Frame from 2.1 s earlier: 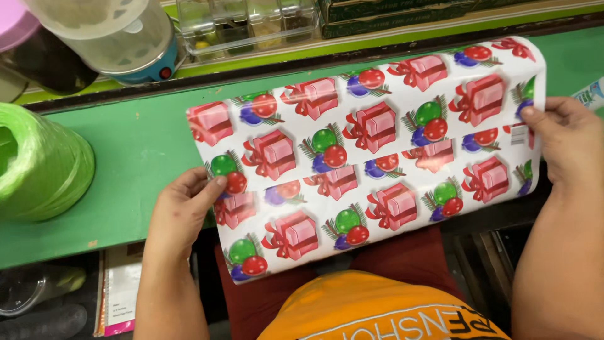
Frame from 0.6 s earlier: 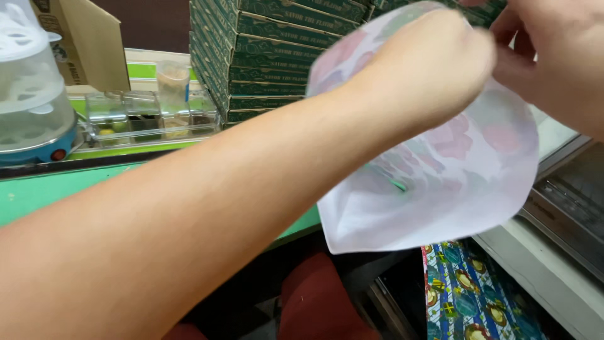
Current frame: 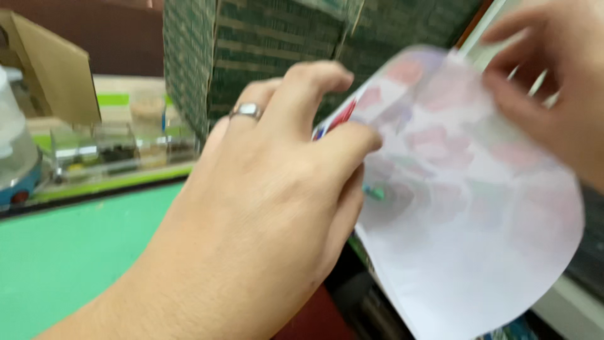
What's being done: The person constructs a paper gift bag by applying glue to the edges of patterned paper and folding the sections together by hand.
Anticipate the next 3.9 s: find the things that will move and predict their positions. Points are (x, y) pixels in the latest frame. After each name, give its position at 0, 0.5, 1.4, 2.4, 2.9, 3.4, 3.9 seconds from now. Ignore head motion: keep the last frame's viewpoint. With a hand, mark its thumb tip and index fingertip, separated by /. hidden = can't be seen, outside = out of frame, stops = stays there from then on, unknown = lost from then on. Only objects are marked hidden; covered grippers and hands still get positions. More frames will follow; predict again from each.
white gift-patterned wrapping paper sleeve: (453, 194) (433, 202) (264, 284) (234, 244) (239, 255) (231, 259) (241, 251)
left hand: (351, 176)/(354, 151) (324, 202)/(325, 175) (175, 272)/(196, 254) (88, 220)/(72, 179) (69, 274)/(38, 251) (240, 246)/(217, 213) (243, 236)/(218, 215)
right hand: (489, 78)/(493, 39) (468, 89)/(468, 52) (293, 263)/(274, 237) (318, 177)/(320, 169) (323, 190)/(327, 194) (317, 199)/(325, 203) (247, 220)/(243, 197)

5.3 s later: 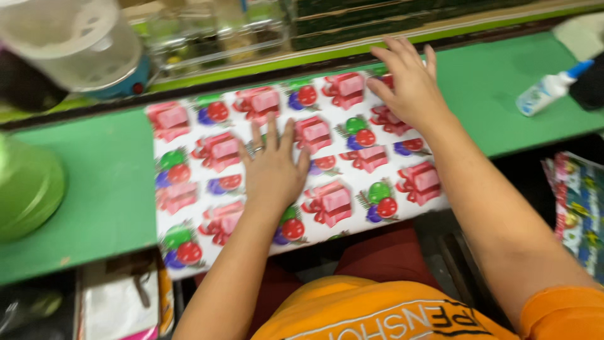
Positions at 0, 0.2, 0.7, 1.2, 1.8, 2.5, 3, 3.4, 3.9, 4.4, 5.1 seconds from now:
white gift-patterned wrapping paper sleeve: (302, 170) (307, 163) (322, 125) (442, 153) (392, 161) (426, 182) (352, 150) (350, 157) (345, 159) (345, 162) (334, 132)
left hand: (309, 145)/(291, 118) (300, 147)/(283, 124) (289, 304)/(297, 303) (303, 228)/(285, 193) (287, 218)/(273, 191) (293, 226)/(288, 199) (263, 104)/(258, 97) (250, 107)/(236, 93) (273, 112)/(274, 104) (314, 132)/(298, 107) (281, 116)/(278, 106)
right hand: (369, 85)/(373, 51) (294, 104)/(283, 76) (392, 76)/(384, 53) (519, 183)/(537, 150) (481, 193)/(489, 166) (540, 204)/(543, 192) (422, 98)/(426, 96) (403, 101)/(420, 86) (383, 108)/(377, 107) (319, 128)/(312, 105) (368, 105)/(371, 85)

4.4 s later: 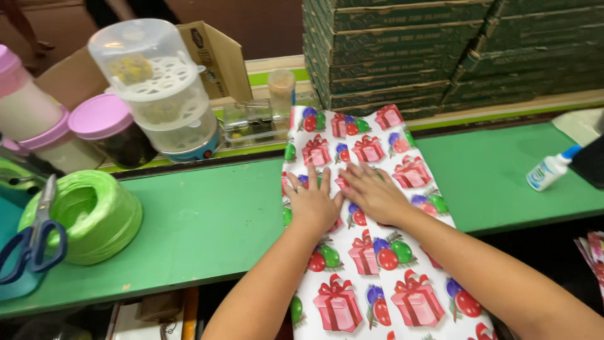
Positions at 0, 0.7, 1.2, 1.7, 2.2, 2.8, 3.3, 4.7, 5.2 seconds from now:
white gift-patterned wrapping paper sleeve: (368, 222) (358, 197) (360, 197) (353, 219) (355, 223) (356, 229) (362, 231) (357, 253) (341, 254)
left hand: (340, 193)/(326, 172) (311, 180)/(308, 172) (304, 193)/(296, 170) (292, 200)/(281, 178) (281, 208)/(283, 193) (280, 261)/(279, 239) (279, 265)/(270, 266) (282, 307)/(289, 295) outside
right hand: (344, 189)/(339, 171) (389, 174)/(391, 159) (398, 178)/(404, 158) (392, 193)/(388, 166) (405, 212)/(400, 185) (408, 212)/(403, 191) (461, 250)/(452, 249) (453, 288)/(446, 291) outside

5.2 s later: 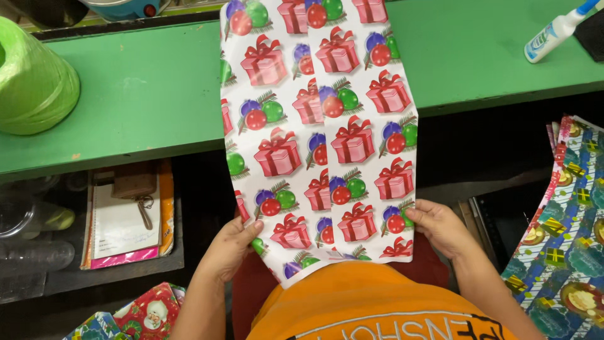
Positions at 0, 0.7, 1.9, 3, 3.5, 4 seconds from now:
white gift-patterned wrapping paper sleeve: (321, 127) (390, 135) outside (327, 124) (413, 20) (363, 36)
left hand: (263, 223)/(268, 218) (340, 249)/(355, 236) outside (291, 223)/(299, 202) outside outside
right hand: (408, 210)/(400, 205) (472, 91)/(473, 92) outside (408, 194)/(403, 179) outside outside

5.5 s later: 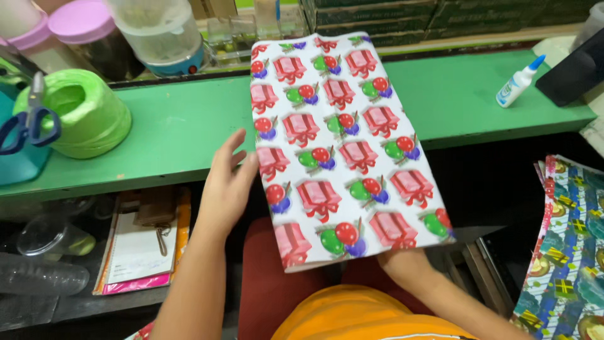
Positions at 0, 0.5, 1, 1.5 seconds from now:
white gift-patterned wrapping paper sleeve: (338, 146) (352, 131) (343, 71) (300, 97)
left hand: (261, 156)/(246, 132) (305, 96)/(296, 83) outside (310, 177)/(319, 153)
right hand: (375, 235)/(370, 209) (366, 154)/(363, 128) (348, 135)/(342, 113) (335, 149)/(329, 148)

